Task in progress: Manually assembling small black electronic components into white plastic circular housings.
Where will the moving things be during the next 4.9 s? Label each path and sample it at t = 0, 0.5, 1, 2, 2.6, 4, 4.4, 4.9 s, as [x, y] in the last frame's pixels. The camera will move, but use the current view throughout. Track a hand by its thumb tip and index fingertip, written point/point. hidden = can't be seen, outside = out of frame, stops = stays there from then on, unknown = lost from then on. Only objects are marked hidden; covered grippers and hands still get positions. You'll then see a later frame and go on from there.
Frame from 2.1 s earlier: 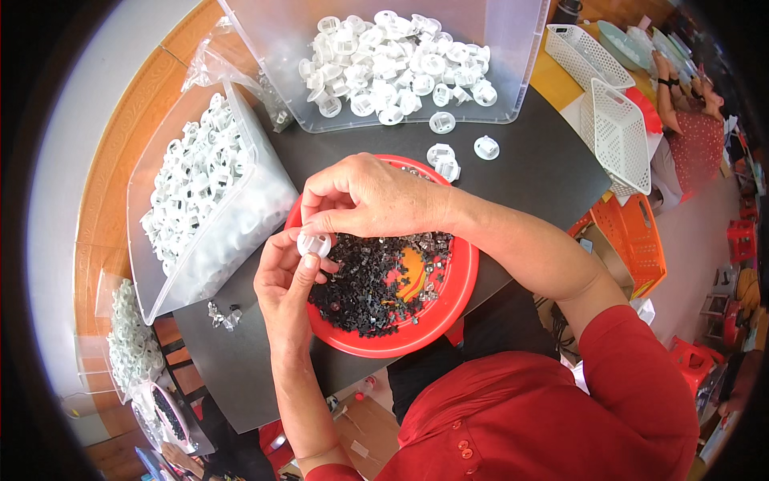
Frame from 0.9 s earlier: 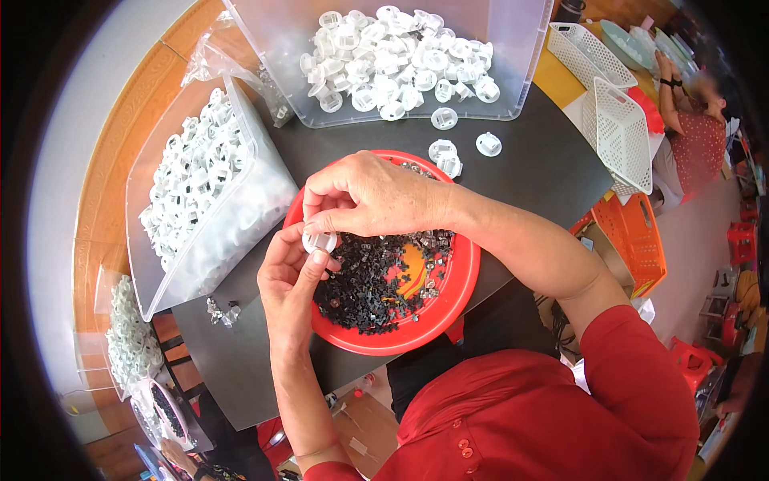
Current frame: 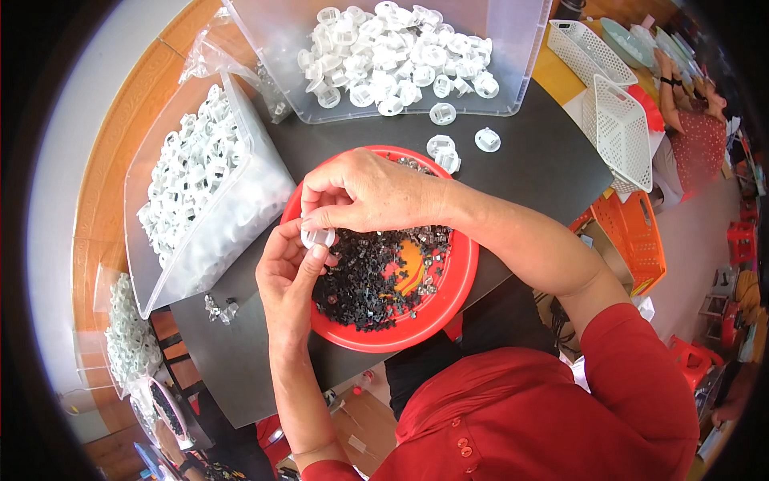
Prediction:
white round plastic housing: [317, 236] [317, 236] [317, 236] [313, 233] [293, 234] [296, 227] stops
left hand: [323, 241]/[315, 220] [323, 240]/[314, 219] [323, 240]/[315, 219] [315, 241]/[308, 218] [288, 244]/[289, 224] [289, 238]/[293, 213] stops
right hand: [308, 225]/[323, 218] [313, 229]/[321, 220] [312, 229]/[321, 220] [311, 222]/[316, 217] [308, 186]/[314, 184] [391, 238]/[399, 233] [393, 233]/[406, 231] [379, 243]/[390, 238]

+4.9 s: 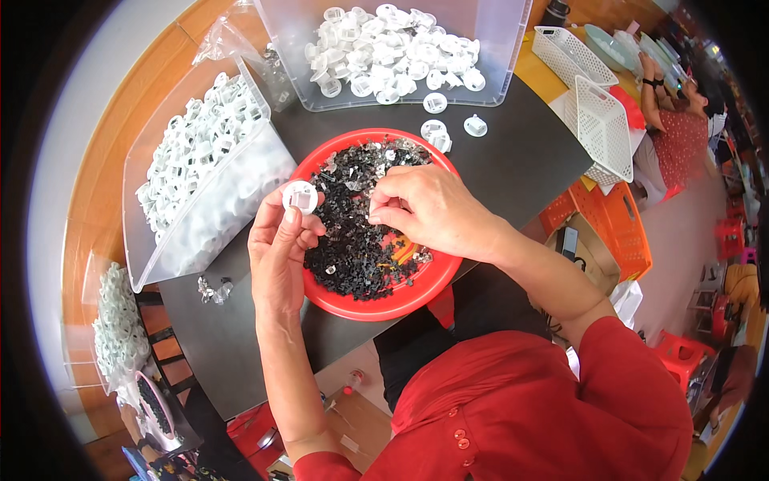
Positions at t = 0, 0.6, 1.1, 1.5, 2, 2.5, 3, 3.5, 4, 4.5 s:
white round plastic housing: [299, 197] [300, 196] [301, 196] [299, 198] [297, 199] [316, 200] [234, 113] [239, 118] [232, 120] [232, 131]
small black electronic component: hidden hidden hidden hidden hidden [352, 187] [246, 75] [254, 88] stops
right hand: [377, 215]/[388, 211] [397, 193]/[404, 189] [398, 218]/[406, 218] [404, 218]/[403, 215] [403, 223]/[407, 218] [366, 190]/[370, 175] [266, 76]/[274, 69] [276, 64]/[284, 64] [270, 81]/[261, 79] [265, 79]/[262, 75]

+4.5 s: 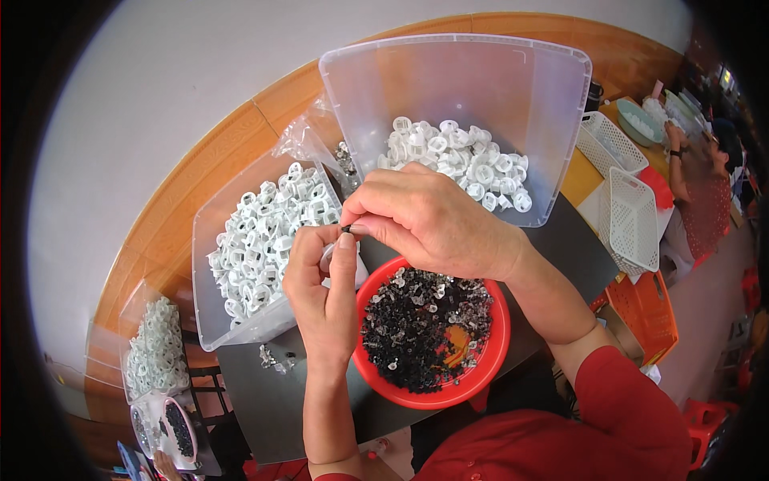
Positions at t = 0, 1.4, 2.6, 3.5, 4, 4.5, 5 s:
white round plastic housing: [329, 257] hidden [337, 241] [339, 244] [337, 246] [319, 239] [298, 263]
left hand: [345, 235]/[354, 240] [335, 242]/[346, 269] [317, 230]/[334, 213] [320, 230]/[339, 218] [320, 228]/[338, 215] [292, 231]/[316, 213] [257, 266]/[290, 222]
right hand: [363, 226]/[361, 221] [361, 236]/[368, 231] [362, 232]/[367, 228] [358, 238]/[364, 235] [357, 238]/[363, 235] [362, 227]/[372, 225] [430, 277]/[432, 274]

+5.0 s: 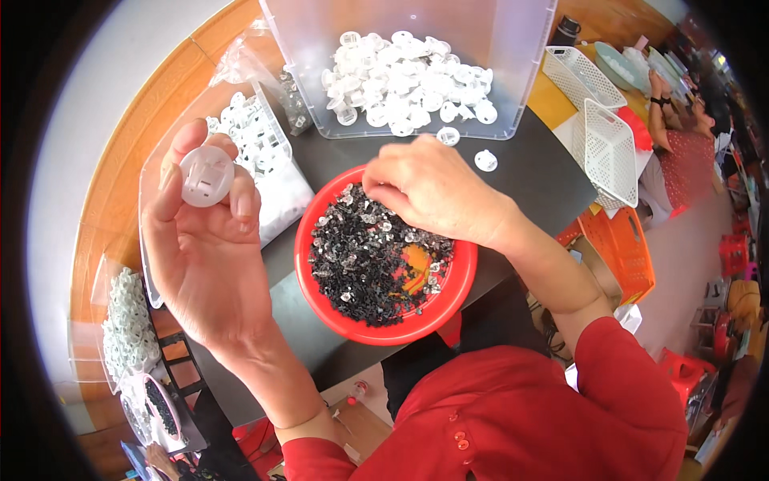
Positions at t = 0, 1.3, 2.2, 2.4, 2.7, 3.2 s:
white round plastic housing: [205, 176] [340, 348] [385, 315] [379, 324] [373, 336] [370, 327]
left hand: [159, 185]/[197, 131] [320, 348]/[334, 331] [390, 306]/[388, 297] [393, 308]/[388, 303] [384, 319]/[377, 318] [383, 309]/[382, 306]
right hand: [377, 191]/[379, 187] [401, 230]/[409, 228] [392, 290]/[386, 297] [399, 294]/[393, 299] [396, 310]/[395, 302] [399, 288]/[385, 300]

